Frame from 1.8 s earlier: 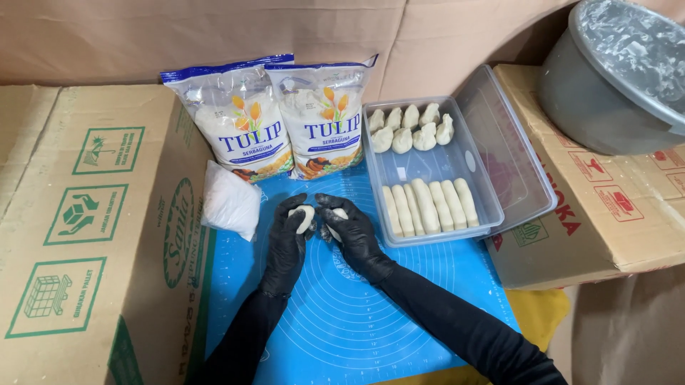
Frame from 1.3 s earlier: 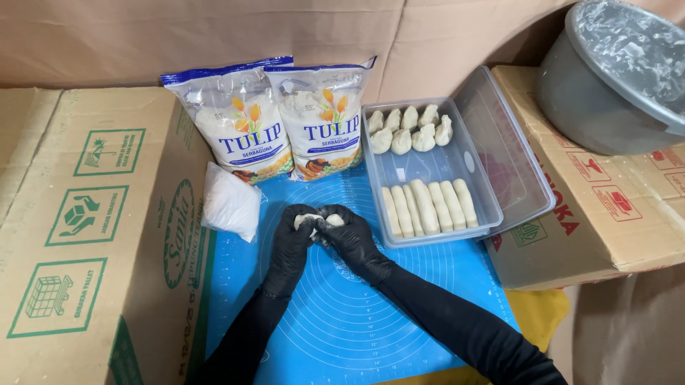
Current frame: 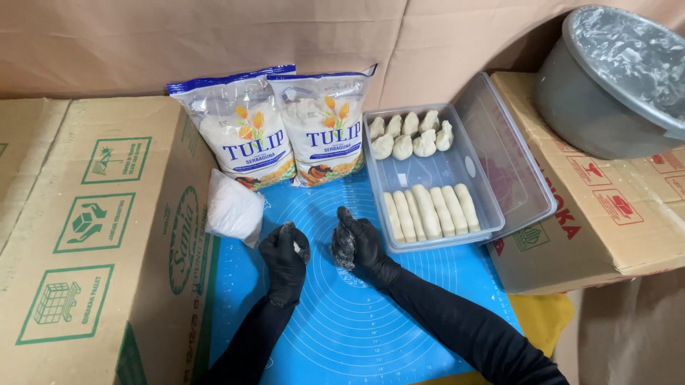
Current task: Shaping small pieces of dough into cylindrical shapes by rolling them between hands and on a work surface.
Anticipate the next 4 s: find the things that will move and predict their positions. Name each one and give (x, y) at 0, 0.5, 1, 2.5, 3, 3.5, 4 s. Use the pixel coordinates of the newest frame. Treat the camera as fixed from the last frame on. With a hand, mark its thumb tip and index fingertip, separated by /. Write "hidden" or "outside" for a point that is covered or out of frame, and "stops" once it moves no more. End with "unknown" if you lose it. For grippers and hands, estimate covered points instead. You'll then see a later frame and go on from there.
lump of white dough: (296, 247) (281, 227) (287, 245) (299, 205) stops
ball of white dough: (347, 246) (345, 211) (351, 247) (340, 224) (345, 246) (329, 224) (321, 224)
left hand: (285, 219)/(302, 248) (275, 213)/(269, 200) (268, 215)/(293, 235) (301, 218)/(296, 190) (296, 215)/(293, 196) (303, 195)/(294, 172) (306, 176)/(301, 137)
right hand: (344, 209)/(341, 246) (353, 197)/(330, 191) (343, 204)/(346, 245) (345, 198)/(326, 203) (336, 212)/(336, 250) (326, 218)/(319, 199) (314, 228)/(313, 198)

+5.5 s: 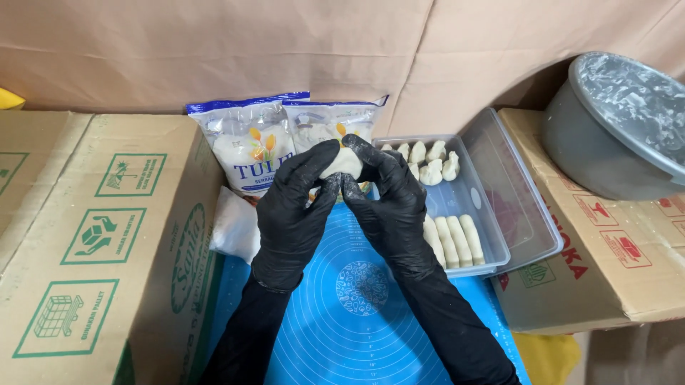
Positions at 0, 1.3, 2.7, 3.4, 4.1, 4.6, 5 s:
ball of white dough: (341, 165) (334, 165) (339, 174) (331, 171) (335, 174) (279, 152) (249, 157)
small scrap of dough: hidden hidden hidden hidden hidden (375, 143) (293, 203)
left hand: (333, 180)/(328, 151) (337, 180)/(330, 149) (335, 180)/(330, 149) (328, 166)/(322, 140) (341, 172)/(343, 144) (274, 153)/(266, 129) (245, 153)/(234, 132)
right hand: (337, 172)/(356, 143) (333, 173)/(350, 152) (346, 179)/(353, 143) (341, 172)/(354, 146) (342, 164)/(353, 148) (376, 149)/(374, 132) (292, 206)/(294, 191)

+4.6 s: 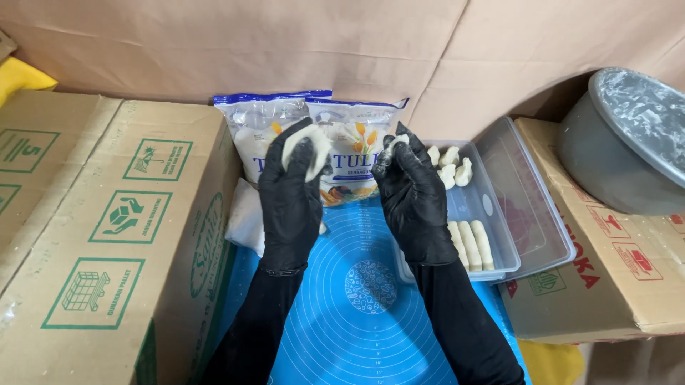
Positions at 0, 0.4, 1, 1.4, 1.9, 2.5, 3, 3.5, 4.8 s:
ball of white dough: (306, 147) (277, 149) (289, 156) (287, 186) (349, 178) (427, 169) (400, 154) (415, 186) (393, 159)
small scrap of dough: (398, 143) (310, 198) hidden hidden hidden hidden hidden hidden hidden
left hand: (302, 147)/(294, 123) (274, 145)/(264, 124) (290, 146)/(277, 133) (288, 157)/(309, 171) (332, 156)/(368, 154) (334, 157)/(337, 132) (334, 159)/(330, 130) (335, 155)/(332, 129) (318, 159)/(318, 128)
right hand: (400, 149)/(397, 133) (308, 202)/(312, 187) (311, 227)/(312, 216) (358, 171)/(351, 153) (367, 205)/(359, 176) (439, 145)/(431, 133) (437, 141)/(405, 130) (427, 141)/(423, 168) (413, 148)/(392, 132)

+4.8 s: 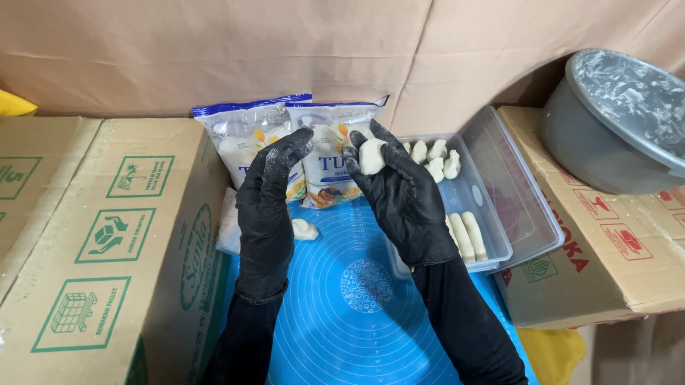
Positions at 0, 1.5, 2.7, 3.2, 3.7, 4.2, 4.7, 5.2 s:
ball of white dough: (371, 156) (387, 204) (372, 173) (354, 176) (378, 191) (363, 162) (360, 159) (357, 155)
right hand: (389, 144)/(369, 129) (399, 150)/(397, 191) (378, 155)/(353, 146) (378, 150)/(358, 155) (383, 151)/(376, 167) (377, 150)/(345, 142) (393, 149)/(394, 197) (358, 159)/(362, 125)

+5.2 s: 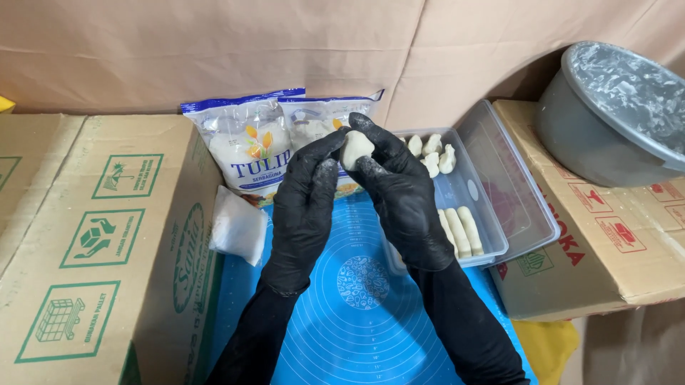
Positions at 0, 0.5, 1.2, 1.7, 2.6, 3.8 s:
ball of white dough: (356, 150) (345, 152) (343, 156) (354, 160) (338, 161) (325, 165)
left hand: (345, 161)/(340, 135) (341, 170)/(332, 133) (339, 176)/(334, 143) (345, 172)/(332, 139) (336, 182)/(318, 144) (323, 172)/(312, 146)
right hand: (358, 154)/(360, 119) (341, 168)/(352, 128) (344, 165)/(350, 136) (339, 165)/(358, 137) (349, 172)/(353, 148) (333, 180)/(342, 142)

